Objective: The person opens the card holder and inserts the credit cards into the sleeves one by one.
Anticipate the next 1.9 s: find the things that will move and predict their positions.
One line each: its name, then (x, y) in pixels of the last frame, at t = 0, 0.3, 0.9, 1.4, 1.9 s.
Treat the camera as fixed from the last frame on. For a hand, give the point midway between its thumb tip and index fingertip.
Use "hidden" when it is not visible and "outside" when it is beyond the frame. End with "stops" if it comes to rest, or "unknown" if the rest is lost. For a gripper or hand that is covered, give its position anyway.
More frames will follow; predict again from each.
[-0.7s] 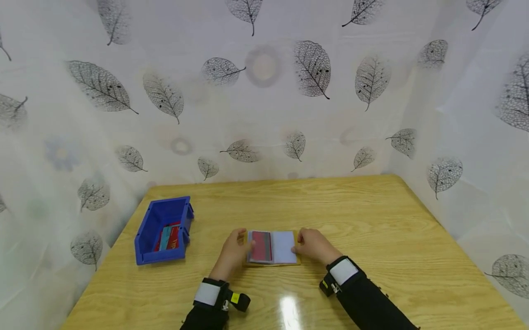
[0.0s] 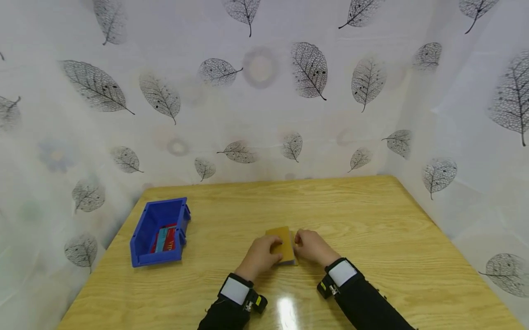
right hand: (295, 246) (298, 246) (294, 239) (281, 242) (282, 252)

